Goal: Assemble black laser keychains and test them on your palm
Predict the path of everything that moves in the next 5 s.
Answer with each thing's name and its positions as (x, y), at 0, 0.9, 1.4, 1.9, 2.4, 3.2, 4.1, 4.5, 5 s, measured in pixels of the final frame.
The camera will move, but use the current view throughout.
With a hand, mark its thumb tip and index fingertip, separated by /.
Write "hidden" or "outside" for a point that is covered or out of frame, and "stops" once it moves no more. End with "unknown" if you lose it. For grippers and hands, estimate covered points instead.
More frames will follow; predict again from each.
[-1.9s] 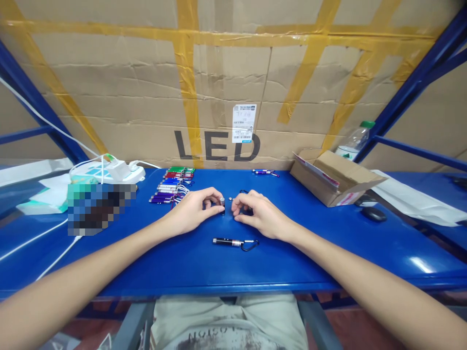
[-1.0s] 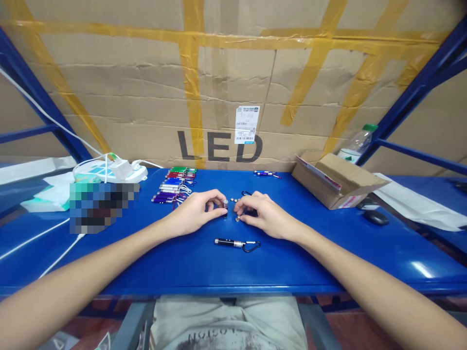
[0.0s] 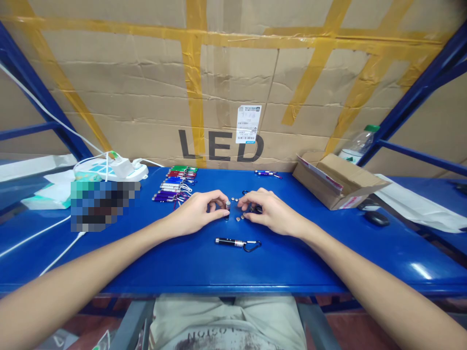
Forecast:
black laser pointer body: (222, 206) (222, 207) (222, 207) (223, 208) (233, 215) (233, 216) (228, 211) stops
left hand: (231, 212)/(229, 207) (231, 212)/(229, 208) (231, 212)/(229, 208) (231, 214)/(230, 210) (232, 220)/(236, 215) (235, 222)/(237, 217) (229, 215)/(235, 210) (230, 215)/(235, 210) (232, 217)/(236, 214)
right hand: (247, 215)/(239, 210) (247, 216)/(241, 216) (251, 216)/(241, 209) (250, 215)/(240, 208) (243, 212)/(234, 193) (240, 213)/(232, 196) (245, 219)/(232, 204) (244, 215)/(233, 202) (240, 212)/(233, 195)

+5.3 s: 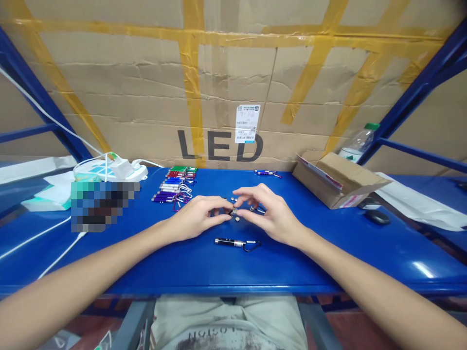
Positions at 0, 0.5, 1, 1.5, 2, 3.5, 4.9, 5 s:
silver button battery: (236, 219) (237, 218) (235, 208) hidden hidden hidden hidden hidden
left hand: (232, 216)/(237, 212) (227, 210)/(231, 204) (229, 215)/(234, 210) (230, 214)/(235, 208) (235, 218)/(236, 216) (230, 210)/(233, 206) (233, 211)/(233, 209) (233, 211)/(233, 210)
right hand: (240, 210)/(234, 195) (239, 220)/(229, 206) (240, 209)/(234, 193) (243, 208)/(233, 199) (241, 209)/(232, 199) (253, 208)/(247, 204) (241, 203)/(237, 197) (241, 204)/(237, 198)

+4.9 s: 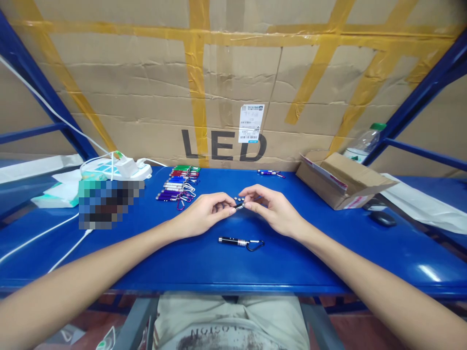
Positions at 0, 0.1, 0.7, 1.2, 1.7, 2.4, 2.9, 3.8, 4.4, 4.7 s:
right hand: (245, 203)/(240, 197) (245, 204)/(240, 198) (242, 207)/(238, 202) (240, 211)/(236, 200) (238, 206)/(239, 202) (245, 203)/(243, 209) (241, 206)/(244, 213) (243, 203)/(244, 209) (243, 210)/(241, 214) (239, 211)/(244, 218)

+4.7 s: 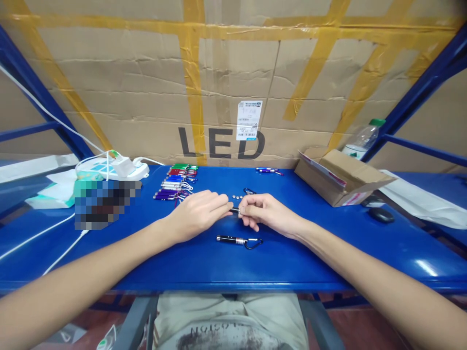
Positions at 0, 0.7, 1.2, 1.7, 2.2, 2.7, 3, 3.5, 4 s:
black laser pointer body: (233, 209) (230, 205) (230, 206) (226, 199) (224, 196) (226, 201) (227, 202) (232, 207) (231, 207)
black carabiner clip: hidden hidden hidden hidden hidden (255, 204) (245, 199) stops
small laser end cap: (239, 210) (237, 205) (238, 206) (235, 198) (232, 194) (234, 199) (236, 202) (239, 208) (238, 207)
left hand: (231, 212)/(229, 208) (230, 206)/(230, 206) (231, 210)/(231, 206) (229, 203)/(230, 200) (229, 200)/(227, 197) (231, 204)/(229, 201) (231, 206)/(234, 203) (230, 209)/(236, 209) (234, 211)/(232, 214)
right hand: (237, 210)/(242, 216) (236, 203)/(240, 208) (237, 206)/(242, 212) (245, 194)/(244, 200) (258, 204)/(264, 204) (250, 205)/(259, 205) (244, 197)/(248, 201) (242, 199)/(245, 203) (245, 196)/(243, 199)

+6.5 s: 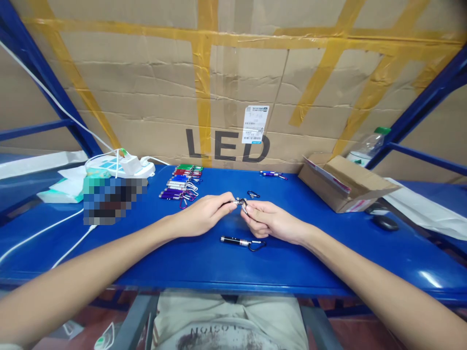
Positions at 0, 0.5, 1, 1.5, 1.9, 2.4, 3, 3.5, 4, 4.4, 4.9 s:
black laser pointer body: (234, 202) (228, 200) (227, 199) (228, 202) (231, 219) (234, 229) (236, 234) stops
black carabiner clip: (244, 203) (249, 195) (250, 197) (248, 203) (250, 219) (253, 231) (259, 237) stops
small laser end cap: (238, 201) (239, 199) (238, 199) (239, 205) (242, 223) (245, 232) (249, 236) stops
left hand: (238, 205)/(231, 214) (233, 203)/(236, 201) (232, 202)/(233, 199) (232, 206)/(235, 203) (233, 222)/(241, 220) (235, 232)/(239, 230) (236, 219)/(235, 224) (225, 204)/(228, 201) (233, 205)/(231, 201) stops
right hand: (245, 207)/(250, 221) (254, 190)/(253, 203) (253, 192)/(249, 196) (250, 200)/(247, 201) (252, 216)/(251, 218) (259, 228)/(259, 232) (249, 209)/(252, 216) (246, 211)/(235, 198) (249, 209)/(244, 209) (250, 209)/(248, 210) (244, 210)/(247, 209)

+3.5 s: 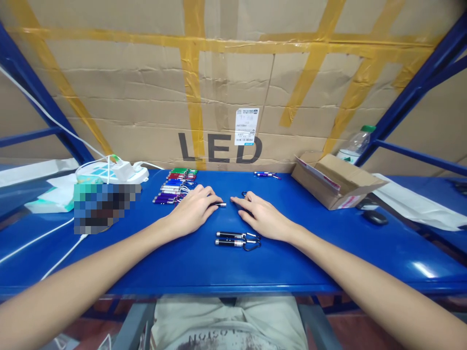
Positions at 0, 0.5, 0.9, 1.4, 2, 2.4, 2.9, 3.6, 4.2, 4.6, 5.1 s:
black laser pointer body: (219, 204) (219, 200) (219, 201) (220, 202) (220, 202) (220, 201) (219, 202) (220, 202) (224, 205) (227, 207) (230, 208)
left hand: (219, 205)/(223, 203) (227, 207)/(225, 202) (227, 207)/(225, 202) (228, 207)/(226, 203) (227, 208)/(226, 203) (227, 208)/(225, 203) (228, 207)/(225, 204) (228, 207)/(225, 203) (230, 210)/(227, 204) (232, 214)/(231, 209) (233, 215)/(233, 210)
right hand: (240, 211)/(230, 199) (243, 210)/(238, 209) (244, 210)/(242, 210) (239, 211)/(241, 209) (245, 206)/(234, 202) (244, 207)/(237, 203) (248, 204)/(235, 197) (247, 206)/(241, 203) (250, 209)/(241, 194) (243, 205)/(238, 183) (239, 208)/(234, 187)

